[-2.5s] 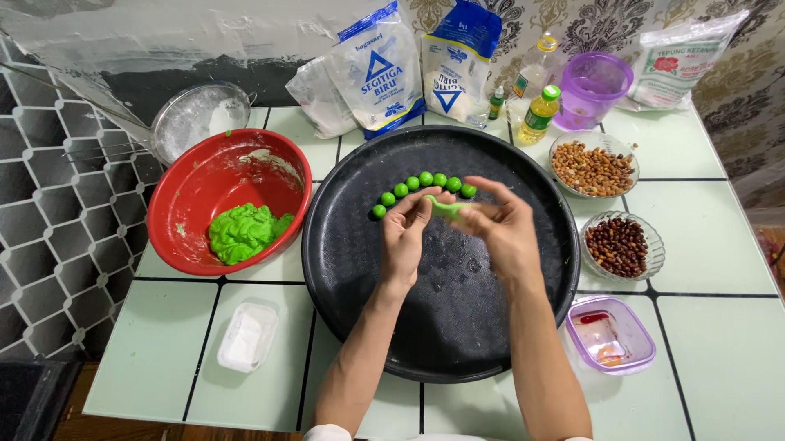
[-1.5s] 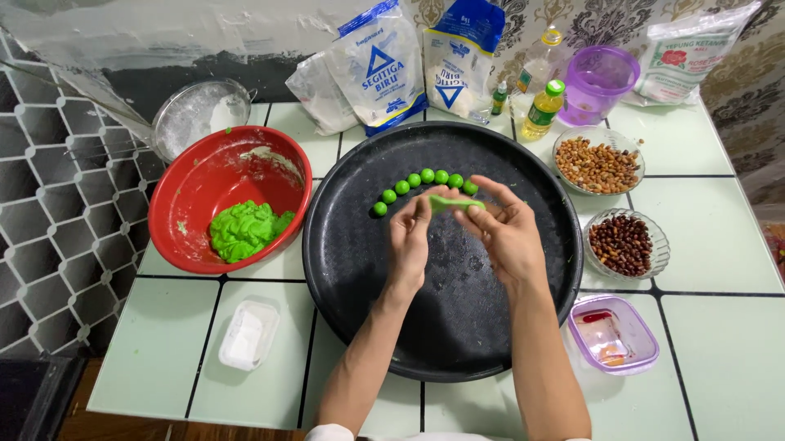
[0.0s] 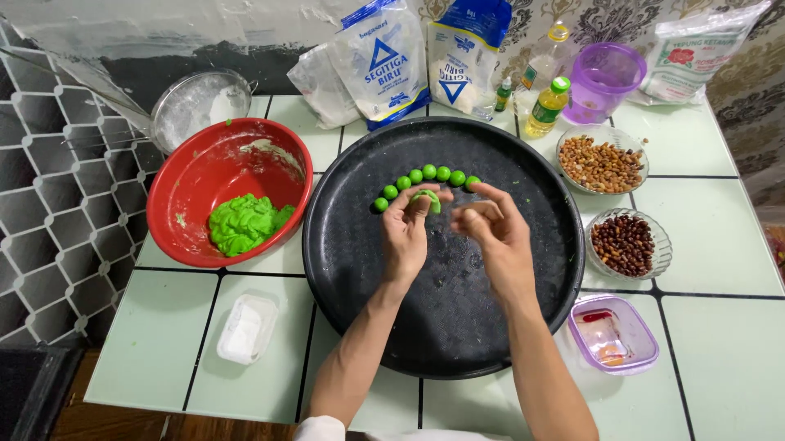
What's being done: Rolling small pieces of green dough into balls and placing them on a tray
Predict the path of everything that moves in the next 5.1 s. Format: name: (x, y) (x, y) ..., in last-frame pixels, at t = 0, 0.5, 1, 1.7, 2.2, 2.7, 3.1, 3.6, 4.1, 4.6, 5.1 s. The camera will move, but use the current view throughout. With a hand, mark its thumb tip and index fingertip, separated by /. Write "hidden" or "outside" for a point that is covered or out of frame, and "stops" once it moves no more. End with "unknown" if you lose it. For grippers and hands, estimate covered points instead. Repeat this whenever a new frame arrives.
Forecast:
small piece of green dough: (428, 198) (454, 208) (429, 213) (424, 197) (458, 264) (461, 254) (465, 245) (474, 232) (426, 195) (458, 187) (435, 203)
left hand: (429, 196)/(438, 179) (426, 194)/(443, 191) (429, 198)/(440, 194) (426, 199)/(436, 178) (434, 221)/(448, 173) (415, 240)/(432, 155) (467, 267)/(468, 186) (467, 232)/(498, 191) (425, 190)/(440, 182) (441, 196)/(457, 173) (427, 193)/(419, 154)
right hand: (467, 214)/(467, 181) (462, 213)/(467, 176) (463, 214)/(465, 179) (447, 226)/(443, 185) (467, 190)/(478, 142) (454, 225)/(473, 158) (508, 193)/(526, 129) (549, 194)/(575, 145) (443, 194)/(436, 164) (475, 179)/(474, 154) (443, 211)/(444, 168)

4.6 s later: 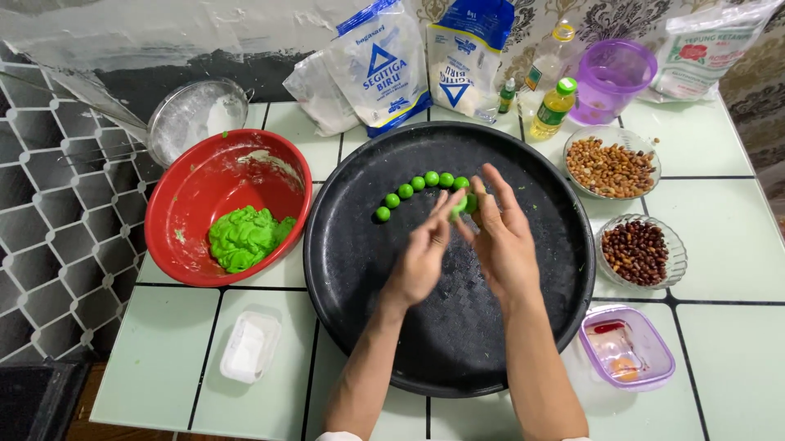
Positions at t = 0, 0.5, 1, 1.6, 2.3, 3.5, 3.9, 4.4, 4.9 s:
small piece of green dough: (464, 205) (440, 223) (453, 216) (448, 221) (414, 213) (478, 250) (432, 221) (449, 223) (434, 214)
left hand: (446, 216)/(462, 189) (431, 215)/(422, 171) (429, 216)/(447, 201) (448, 217)/(462, 205) (397, 199)/(431, 196) (478, 257)/(494, 202) (437, 216)/(461, 226) (422, 211)/(440, 185) (428, 207)/(457, 204)
right hand: (482, 198)/(480, 169) (449, 231)/(448, 184) (464, 223)/(469, 181) (453, 226)/(457, 185) (476, 234)/(453, 206) (508, 202)/(571, 143) (496, 193)/(489, 176) (466, 232)/(476, 192) (484, 227)/(475, 199)

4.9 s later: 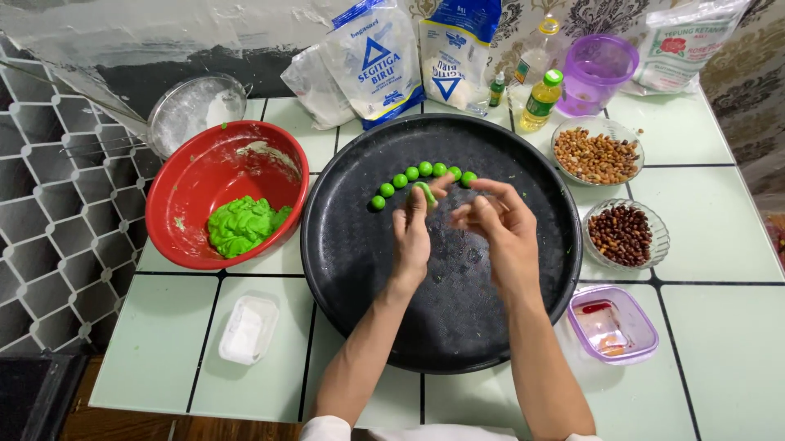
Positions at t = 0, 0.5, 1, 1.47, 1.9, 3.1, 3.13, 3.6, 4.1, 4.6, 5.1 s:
small piece of green dough: (426, 194) (453, 211) (409, 193) (450, 210) (410, 192) hidden hidden hidden hidden (423, 202) (442, 204)
left hand: (420, 185)/(448, 186) (449, 203)/(456, 185) (413, 186)/(412, 169) (423, 195)/(453, 205) (424, 188)/(434, 184) (417, 229)/(416, 153) (427, 242)/(425, 160) (437, 224)/(454, 161) (462, 235)/(475, 185) (401, 195)/(437, 194) (404, 189)/(446, 194)
right hand: (472, 203)/(464, 178) (451, 218)/(459, 174) (460, 217)/(443, 183) (448, 217)/(452, 180) (464, 223)/(451, 180) (472, 162)/(421, 128) (483, 160)/(431, 122) (491, 207)/(504, 148) (503, 200)/(533, 146) (465, 194)/(456, 173) (455, 208)/(461, 172)

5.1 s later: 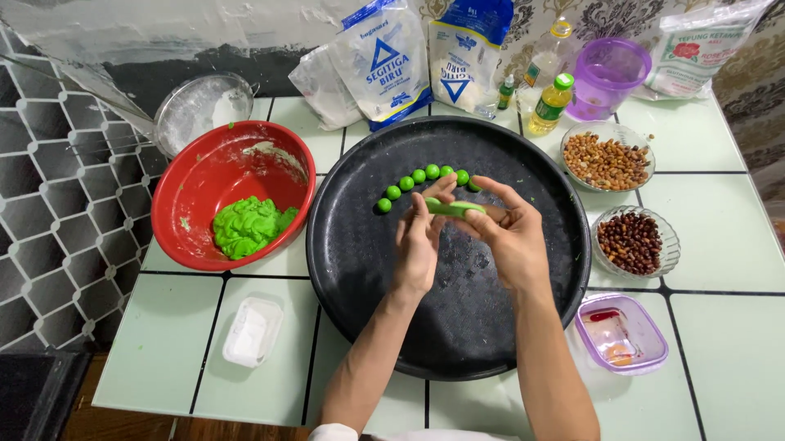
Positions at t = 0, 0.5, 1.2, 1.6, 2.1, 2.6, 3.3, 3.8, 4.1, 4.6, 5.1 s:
small piece of green dough: (453, 208) (425, 196) (464, 199) (439, 203) (456, 210) (424, 195) (466, 207) (427, 221) (435, 230) (452, 248) (451, 248)
left hand: (415, 192)/(457, 198) (425, 187)/(443, 170) (448, 207)/(453, 185) (442, 197)/(448, 176) (461, 209)/(449, 175) (435, 195)/(435, 177) (441, 208)/(467, 187) (420, 203)/(436, 192) (447, 227)/(443, 227) (430, 260)/(451, 190) (459, 256)/(445, 155)
right hand: (466, 212)/(472, 176) (460, 217)/(457, 182) (488, 196)/(490, 164) (481, 218)/(478, 183) (460, 224)/(472, 179) (463, 220)/(452, 188) (481, 208)/(487, 171) (475, 209)/(475, 177) (430, 206)/(451, 160) (449, 231)/(481, 150) (497, 208)/(493, 144)

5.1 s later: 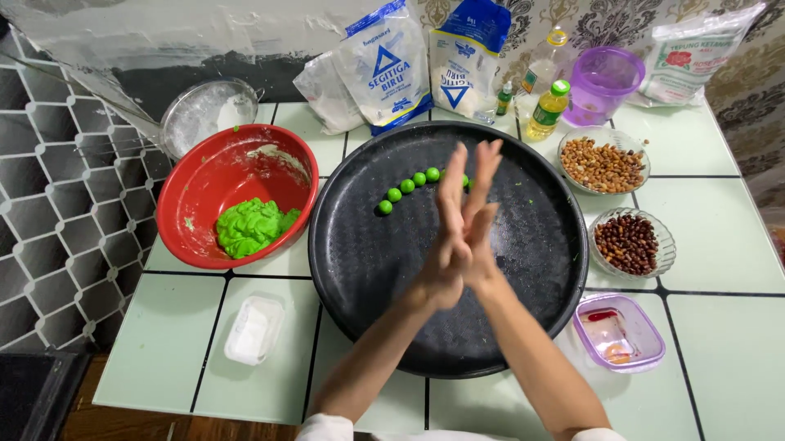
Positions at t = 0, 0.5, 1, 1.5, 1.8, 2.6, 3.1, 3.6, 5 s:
small piece of green dough: (452, 243) (452, 243) (465, 237) (475, 231) (453, 222) (460, 215) (432, 198) (466, 215) hidden
left hand: (460, 248)/(447, 153) (431, 225)/(430, 136) (462, 238)/(454, 157) (479, 237)/(487, 194) (458, 215)/(477, 207) (440, 198)/(472, 183) (428, 188)/(446, 181) (475, 212)/(443, 173) (414, 204)/(422, 158)
right hand: (497, 204)/(493, 143) (443, 218)/(476, 156) (457, 233)/(463, 174) (542, 174)/(562, 131) (509, 170)/(510, 155) (459, 216)/(471, 179) (483, 209)/(482, 166) (467, 230)/(464, 177) (421, 251)/(466, 169)

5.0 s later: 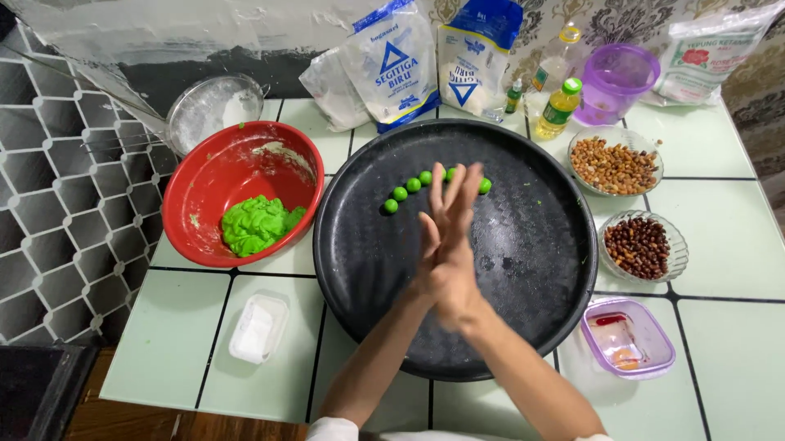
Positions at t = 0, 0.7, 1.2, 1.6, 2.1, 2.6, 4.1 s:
small piece of green dough: hidden hidden (459, 219) (459, 216) (434, 197) (460, 201) (456, 178)
left hand: (421, 208)/(429, 160) (508, 265)/(511, 199) (458, 212)/(466, 205) (449, 205)/(468, 194) (433, 199)/(455, 188) (461, 204)/(445, 173) (450, 176)/(457, 170)
right hand: (427, 257)/(475, 174) (559, 177)/(595, 133) (500, 183)/(492, 168) (465, 222)/(467, 189) (469, 226)/(454, 191) (457, 211)/(465, 169) (469, 171)/(466, 151)

